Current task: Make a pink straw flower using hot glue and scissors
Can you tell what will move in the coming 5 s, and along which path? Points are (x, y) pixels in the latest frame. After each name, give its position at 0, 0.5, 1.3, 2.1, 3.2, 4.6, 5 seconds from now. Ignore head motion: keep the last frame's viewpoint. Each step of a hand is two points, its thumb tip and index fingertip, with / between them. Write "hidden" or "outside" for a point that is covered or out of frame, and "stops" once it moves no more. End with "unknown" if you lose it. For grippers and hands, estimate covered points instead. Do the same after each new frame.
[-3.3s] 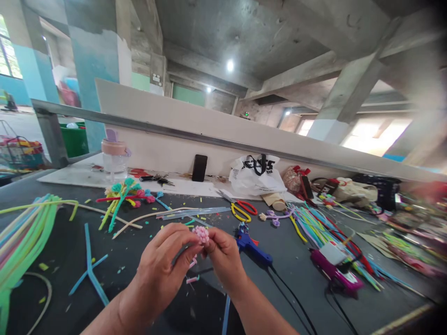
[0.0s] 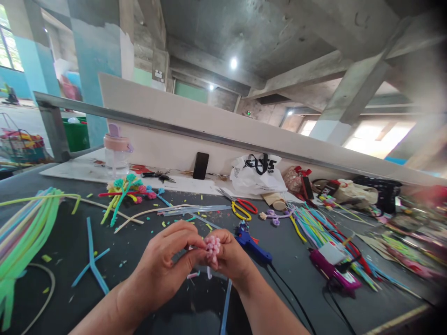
pink pipe-cleaner flower: (212, 248) (210, 250) (214, 259) (210, 212) (204, 215) (199, 221) (201, 223)
left hand: (203, 247)/(206, 250) (201, 251)/(209, 257) (204, 248)/(203, 258) (216, 229)/(217, 227) (204, 222)/(203, 231) (199, 225)/(194, 237) (203, 228)/(196, 239)
right hand: (214, 249)/(209, 253) (212, 249)/(208, 256) (217, 256)/(208, 266) (208, 223)/(206, 227) (210, 222)/(202, 210) (209, 227)/(207, 224) (208, 226)/(207, 226)

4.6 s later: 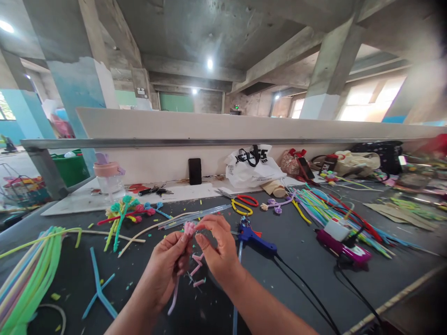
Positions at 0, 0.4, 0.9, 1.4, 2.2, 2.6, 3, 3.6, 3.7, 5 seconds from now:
pink pipe-cleaner flower: (189, 229) (191, 231) (190, 233) (189, 238) (193, 237) (194, 238) (194, 236) (186, 230) (186, 231) (189, 250)
left hand: (190, 233)/(188, 245) (194, 235)/(190, 247) (191, 238)/(192, 243) (190, 244)/(190, 245) (191, 240)/(188, 252) (193, 242)/(190, 252) (194, 240)/(192, 252) (187, 238)/(181, 242) (187, 239)/(181, 242) (194, 247)/(190, 259)
right hand: (200, 233)/(196, 231) (198, 232)/(197, 233) (205, 234)/(204, 218) (191, 254)/(184, 237) (189, 245)/(188, 242) (190, 246)/(189, 245) (191, 244)/(192, 241) (214, 237)/(212, 244) (214, 237)/(211, 244) (190, 251)/(185, 248)

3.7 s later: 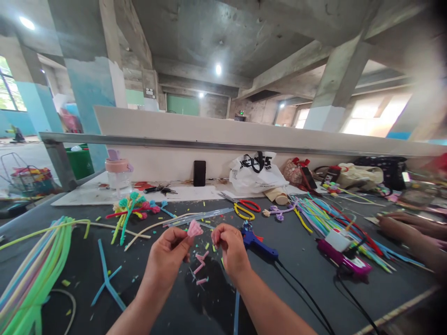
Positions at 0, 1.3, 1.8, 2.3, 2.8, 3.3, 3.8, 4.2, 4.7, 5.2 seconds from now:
pink pipe-cleaner flower: (195, 229) (196, 247) (201, 242) (186, 232) (189, 227) (190, 226) (199, 230) (200, 232) (206, 229) (205, 232)
left hand: (196, 236)/(189, 239) (202, 244)/(196, 256) (203, 247)/(202, 252) (190, 237)/(193, 240) (189, 235)/(192, 237) (191, 236)/(195, 240) (203, 241)/(198, 249) (196, 247)/(197, 252) (194, 242)/(195, 239) (195, 248)/(201, 243)
right hand: (220, 237)/(217, 243) (197, 248)/(192, 246) (210, 240)/(203, 218) (224, 216)/(220, 218) (223, 219)/(224, 235) (215, 222)/(216, 236) (202, 239)/(194, 243) (198, 241)/(192, 241) (203, 238)/(198, 236) (202, 242)/(195, 243)

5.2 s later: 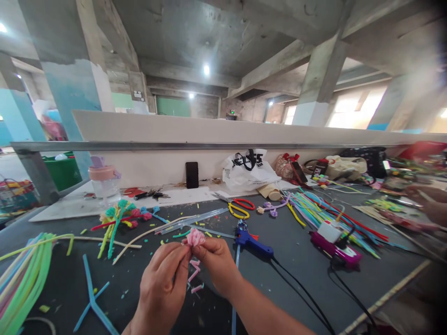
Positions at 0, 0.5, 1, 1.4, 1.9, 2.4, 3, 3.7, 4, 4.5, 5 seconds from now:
pink pipe-cleaner flower: (195, 238) (197, 249) (185, 242) (175, 234) (181, 236) (195, 247) (193, 253) (198, 257) (192, 247) (198, 242) (193, 234)
left hand: (185, 256)/(191, 250) (191, 265)/(188, 248) (190, 250)/(191, 242) (180, 238)/(184, 238) (184, 242)/(191, 243) (195, 250)/(204, 260) (198, 257)/(202, 269) (196, 262)/(200, 272) (189, 256)/(192, 267) (197, 252)/(197, 255) (192, 248)/(189, 250)
right hand: (191, 249)/(184, 251) (203, 252)/(195, 262) (193, 261)/(188, 263) (200, 258)/(189, 262) (206, 231)/(201, 238) (194, 240)/(186, 240) (190, 246)/(183, 249) (214, 223)/(209, 221) (202, 233)/(201, 234) (197, 240)/(193, 234) (224, 211)/(215, 215)

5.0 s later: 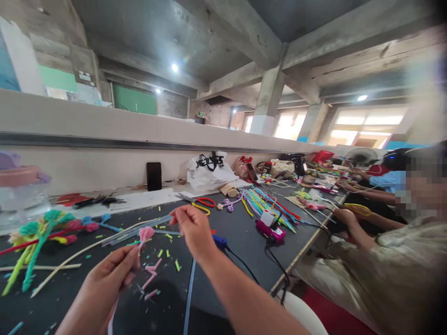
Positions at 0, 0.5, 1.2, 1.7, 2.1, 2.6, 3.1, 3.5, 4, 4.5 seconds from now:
pink pipe-cleaner flower: (146, 234) (140, 231) (146, 228) (157, 237) (159, 238) (157, 237) (162, 237) (161, 238) (160, 239) (163, 244)
blue hot glue gun: (219, 242) (202, 233) (206, 244) (189, 278) (188, 277) (188, 277) (190, 279) (189, 279) (192, 277) (191, 286)
left hand: (143, 249)/(142, 253) (143, 251)/(139, 252) (146, 247)/(146, 257) (157, 253)/(156, 270) (160, 257)/(157, 271) (155, 258)/(152, 274) (153, 260)/(151, 271) (152, 260)/(154, 266) (155, 261)/(154, 270) (141, 263)/(143, 270)
right hand: (179, 208)/(171, 213) (209, 247)/(203, 225) (195, 254)/(193, 248) (189, 288)/(181, 273) (189, 283)/(184, 275) (192, 283)/(186, 274) (191, 284)/(186, 272) (191, 285)/(187, 275) (194, 287)/(188, 274) (195, 297)/(188, 283)

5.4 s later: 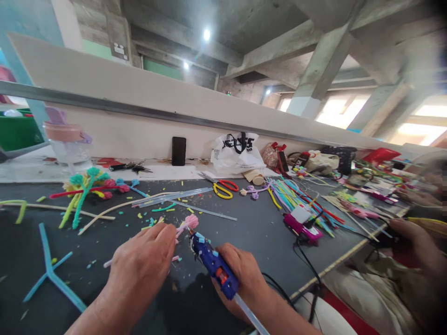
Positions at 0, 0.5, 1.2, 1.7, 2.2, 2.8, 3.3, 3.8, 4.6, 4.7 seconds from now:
pink pipe-cleaner flower: (191, 222) (190, 224) (190, 212) (195, 216) (186, 210) (192, 219) (191, 220) (191, 218) (184, 214) (183, 210)
blue hot glue gun: (215, 264) (214, 263) (224, 261) (220, 265) (221, 265) (219, 267) (216, 266) (217, 267) (220, 241) (224, 233)
left hand: (171, 238)/(172, 242) (172, 240)/(172, 249) (186, 228)/(180, 241) (184, 231)/(180, 251) (179, 231)/(183, 237) (188, 239)/(190, 245) (190, 242)/(187, 248) (188, 241)/(187, 244) (184, 232)/(185, 238) (184, 228)/(184, 234)
right hand: (219, 277)/(214, 265) (218, 272)/(215, 263) (224, 272)/(223, 259) (223, 277)/(218, 260) (222, 277)/(219, 261) (221, 275)/(219, 261) (219, 276)/(217, 264) (220, 275)/(218, 265) (229, 251)/(225, 245) (233, 244)/(229, 237)

